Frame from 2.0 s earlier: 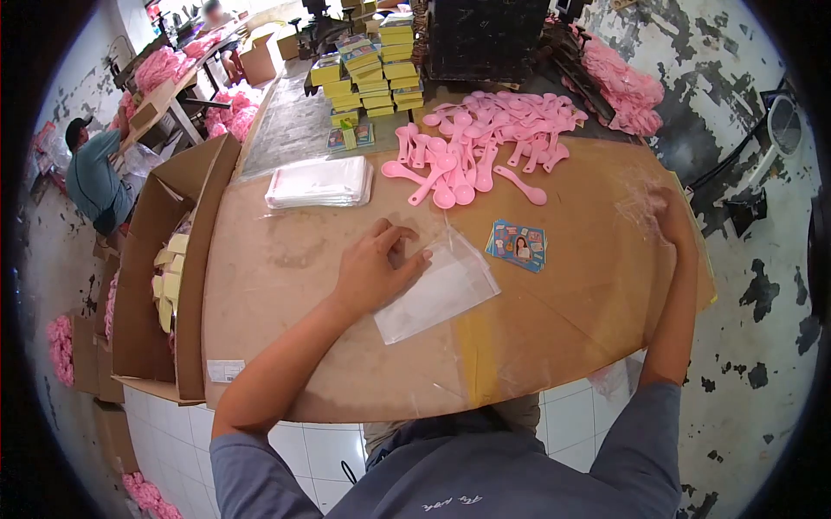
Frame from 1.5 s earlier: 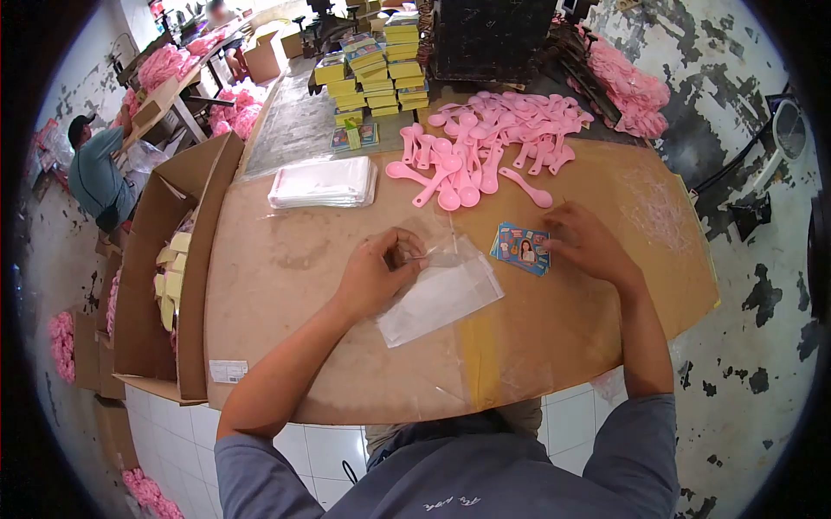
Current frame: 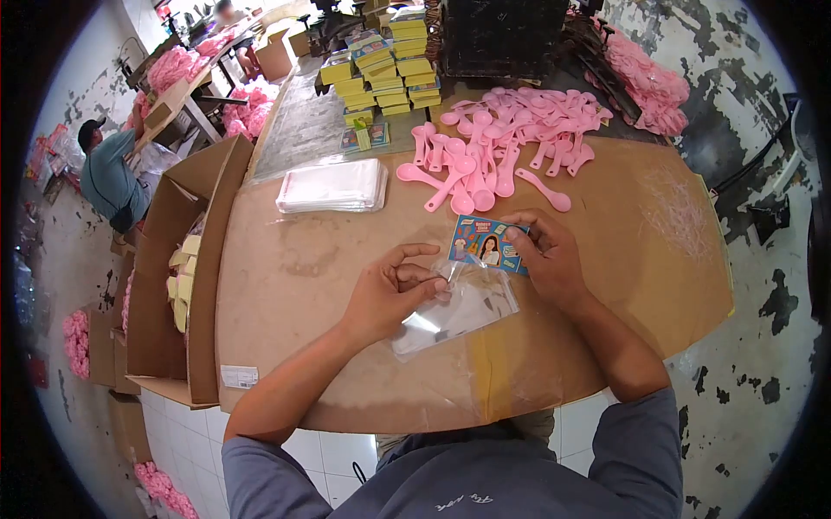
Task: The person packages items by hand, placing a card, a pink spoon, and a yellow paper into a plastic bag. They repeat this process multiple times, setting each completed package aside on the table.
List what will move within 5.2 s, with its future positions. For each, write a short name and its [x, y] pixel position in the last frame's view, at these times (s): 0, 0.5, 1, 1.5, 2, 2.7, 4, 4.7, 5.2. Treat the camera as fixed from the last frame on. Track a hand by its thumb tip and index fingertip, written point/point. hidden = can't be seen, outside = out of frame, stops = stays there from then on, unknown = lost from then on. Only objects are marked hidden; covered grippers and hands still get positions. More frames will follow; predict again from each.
blue picture card with yellow back: [490, 245] [465, 273] [437, 295] [439, 295] [451, 307] [439, 332] [448, 347] [449, 339] [451, 316]
pink plastic spoon: [545, 189] [545, 189] [545, 189] [541, 192] [493, 245] [466, 279] hidden [440, 370] [453, 351]
clear plastic bag: [444, 301] [445, 305] [438, 296] [440, 296] [445, 311] [442, 323] [451, 327] [452, 320] [452, 301]
left hand: [439, 281]/[437, 251] [445, 291]/[445, 255] [442, 281]/[442, 250] [442, 280]/[447, 263] [455, 294]/[460, 277] [450, 287]/[458, 274] [441, 300]/[450, 269] [443, 300]/[448, 258] [433, 273]/[440, 245]
right hand: [510, 233]/[502, 224] [491, 257]/[485, 235] [479, 288]/[469, 274] [549, 197]/[548, 179] [507, 236]/[509, 187] [488, 264]/[487, 223] [487, 268]/[486, 249] [536, 235]/[540, 227] [692, 221]/[690, 202]

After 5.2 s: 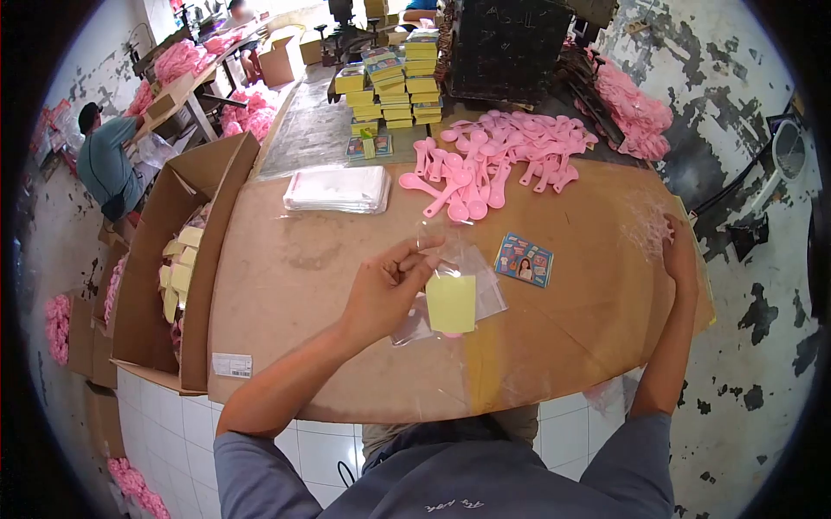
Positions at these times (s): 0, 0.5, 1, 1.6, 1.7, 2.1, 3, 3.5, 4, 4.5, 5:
blue picture card with yellow back: [451, 302] [450, 296] [450, 297] [452, 299] [451, 300] [451, 300] [447, 293] [457, 305] [449, 289] [454, 282] [230, 157]
pink plastic spoon: [452, 333] [452, 329] [452, 328] [454, 332] [453, 333] [452, 333] [453, 327] [459, 337] [452, 324] [451, 321] [269, 173]
clear plastic bag: [451, 291] [450, 287] [450, 294] [452, 299] [451, 300] [451, 300] [447, 293] [457, 303] [449, 289] [454, 284] [236, 160]
left hand: [435, 264]/[441, 242] [426, 257]/[435, 247] [427, 274]/[433, 264] [418, 273]/[433, 268] [419, 274]/[432, 268] [430, 282]/[435, 268] [426, 284]/[433, 262] [436, 295]/[447, 270] [429, 283]/[437, 255] [432, 294]/[437, 289] [224, 191]/[234, 178]
right hand: [668, 235]/[666, 218] [489, 283]/[479, 255] [465, 272]/[457, 262] [476, 270]/[465, 267] [473, 272]/[464, 268] [471, 274]/[464, 265] [464, 293]/[450, 262] [464, 268]/[451, 263] [466, 277]/[464, 275] [469, 272]/[465, 274] [489, 249]/[483, 245]

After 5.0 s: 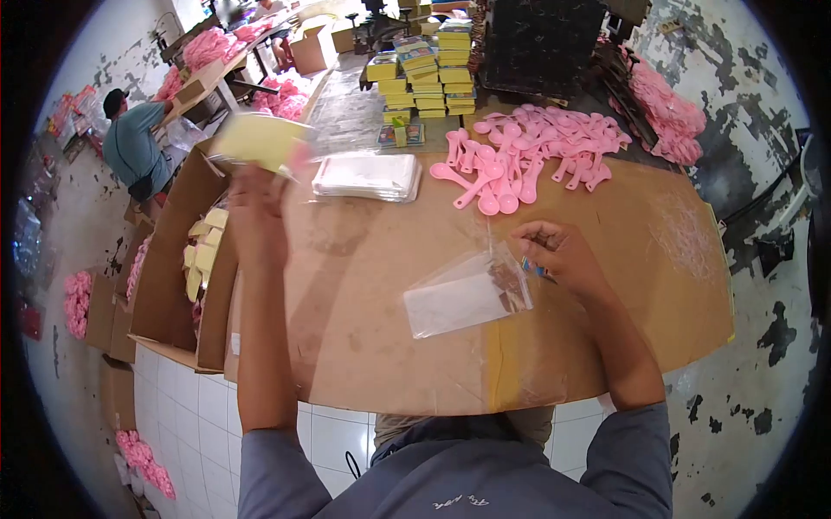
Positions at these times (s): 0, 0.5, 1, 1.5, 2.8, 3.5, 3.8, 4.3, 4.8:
blue picture card with yellow back: [535, 266] [535, 266] [535, 266] [552, 245] [492, 252] [482, 233] [476, 234] [461, 271] [448, 274]
left hand: [251, 174]/[261, 161] [412, 234]/[408, 213] [459, 268]/[453, 241] [450, 258]/[449, 252] [461, 269]/[461, 266] [463, 262]/[466, 245] [462, 265]/[464, 240] [462, 268]/[466, 240] [455, 258]/[460, 236]
right hand: [518, 245]/[512, 240] [657, 252]/[652, 243] [689, 230]/[688, 220] [568, 252]/[569, 239] [500, 254]/[492, 239] [490, 253]/[492, 219] [487, 259]/[488, 226] [512, 232]/[502, 213] [554, 210]/[541, 198]

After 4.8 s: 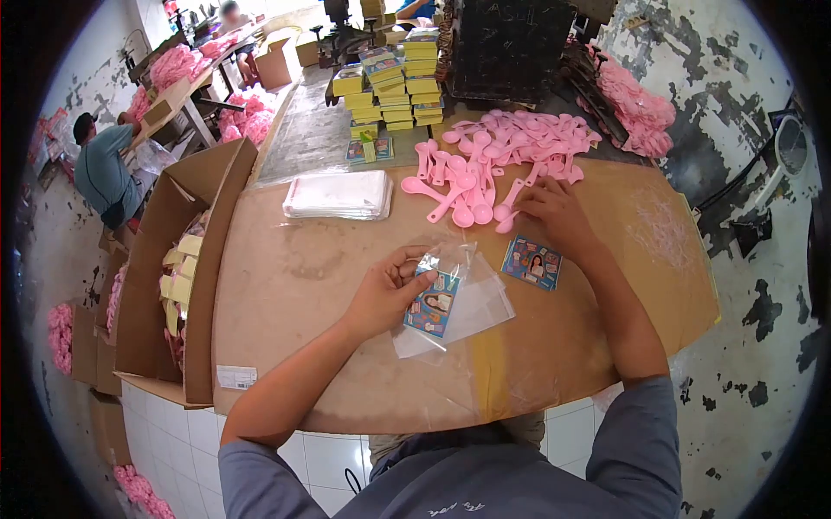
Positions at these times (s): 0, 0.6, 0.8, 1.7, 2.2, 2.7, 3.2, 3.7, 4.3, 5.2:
blue picture card with yellow back: [432, 301] [432, 325] [423, 344] [451, 312] [438, 353] [424, 348] [425, 321] [441, 314] [446, 307] [459, 309]
pink plastic spoon: [513, 218] [475, 269] [449, 308] [470, 290] [459, 316] [452, 313] [438, 283] [451, 277] [458, 271] [466, 271]
clear plastic bag: [434, 298] [432, 324] [433, 332] [452, 300] [441, 332] [432, 328] [425, 310] [440, 301] [446, 302] [458, 307]
left hand: [434, 275]/[437, 252] [441, 291]/[449, 275] [446, 295]/[458, 282] [458, 320]/[463, 262] [450, 307]/[449, 263] [446, 307]/[449, 272] [431, 273]/[430, 253] [433, 273]/[440, 257] [426, 272]/[430, 263] [421, 277]/[428, 269]
right hand: [530, 217]/[515, 207] [493, 260]/[479, 251] [470, 298]/[446, 272] [493, 272]/[481, 256] [467, 275]/[460, 255] [492, 243]/[492, 229] [666, 220]/[664, 206] [525, 266]/[524, 238] [465, 268]/[458, 263] [481, 271]/[471, 266]

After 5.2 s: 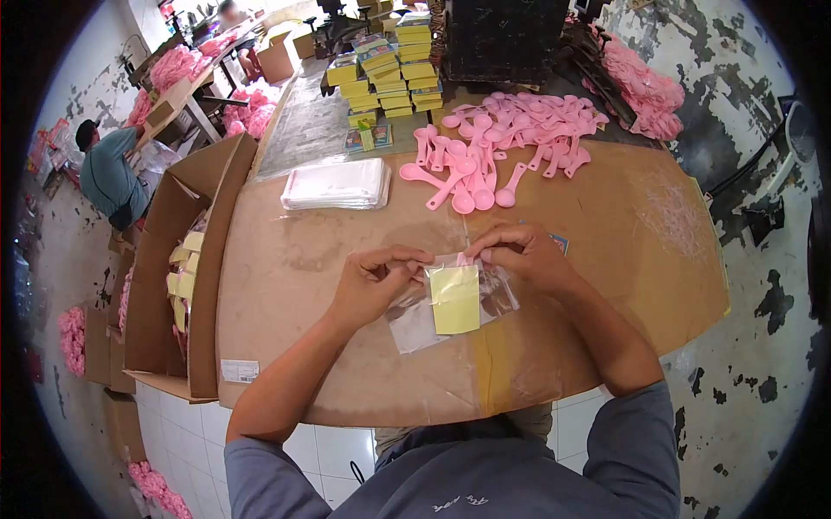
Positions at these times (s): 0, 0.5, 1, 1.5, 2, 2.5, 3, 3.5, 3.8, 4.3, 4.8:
blue picture card with yellow back: [456, 300] [450, 300] [427, 265] hidden hidden hidden hidden hidden hidden hidden hidden
pink plastic spoon: [464, 259] [461, 260] [419, 219] hidden hidden hidden hidden hidden hidden hidden hidden
clear plastic bag: [456, 297] [450, 295] [425, 265] hidden hidden hidden hidden hidden hidden hidden hidden
blue picture card with yellow back: [558, 243] [558, 243] [558, 243] [558, 243] [536, 245] [535, 243] [469, 302] [466, 295] [470, 263] [469, 263] [472, 250]
clear plastic bag: hidden hidden hidden [444, 291] [444, 285] [438, 288] [424, 294] [428, 298] [427, 311] [434, 314] [434, 303]
left hand: [418, 267]/[425, 258] [421, 265]/[423, 252] [392, 259]/[394, 258] [387, 249]/[383, 231] [419, 291]/[416, 278] [415, 288]/[415, 264] [401, 274]/[406, 264] [417, 273]/[422, 277] [423, 274]/[429, 280] [430, 286]/[435, 282] [420, 273]/[423, 270]
right hand: [480, 259]/[469, 255] [470, 282]/[457, 250] [484, 249]/[473, 228] [532, 234]/[531, 210] [548, 241]/[545, 224] [553, 220]/[548, 211] [483, 289]/[477, 281] [476, 284]/[476, 274] [485, 249]/[480, 240] [484, 251]/[478, 238] [491, 240]/[487, 225]

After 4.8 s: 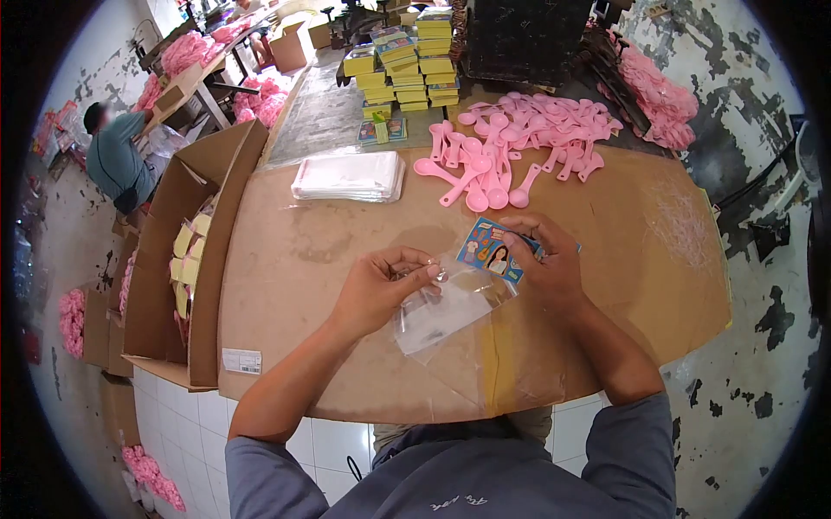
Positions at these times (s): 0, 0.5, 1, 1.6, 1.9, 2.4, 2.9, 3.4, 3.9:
blue picture card with yellow back: [497, 250] [472, 287] [461, 291] [440, 304] [430, 296] [429, 293] [426, 336] [432, 336] [432, 333]
pink plastic spoon: [525, 187] [525, 187] [525, 187] [524, 192] [533, 200] [487, 234] [441, 308] [449, 324] [452, 312]
clear plastic bag: [445, 301] [448, 305] [446, 309] [438, 308] [430, 299] [428, 297] [432, 324] [441, 319] [435, 311]
left hand: [433, 270]/[436, 267] [445, 284]/[446, 279] [444, 288]/[445, 279] [445, 283]/[448, 282] [436, 269]/[441, 267] [436, 267]/[439, 259] [448, 283]/[458, 279] [441, 292]/[458, 268] [446, 306]/[452, 266]
right hand: [506, 240]/[502, 225] [488, 275]/[478, 260] [484, 269]/[480, 251] [518, 216]/[509, 199] [553, 200]/[536, 184] [526, 232]/[509, 216] [469, 280]/[441, 227] [481, 287]/[469, 279] [464, 285]/[455, 265]

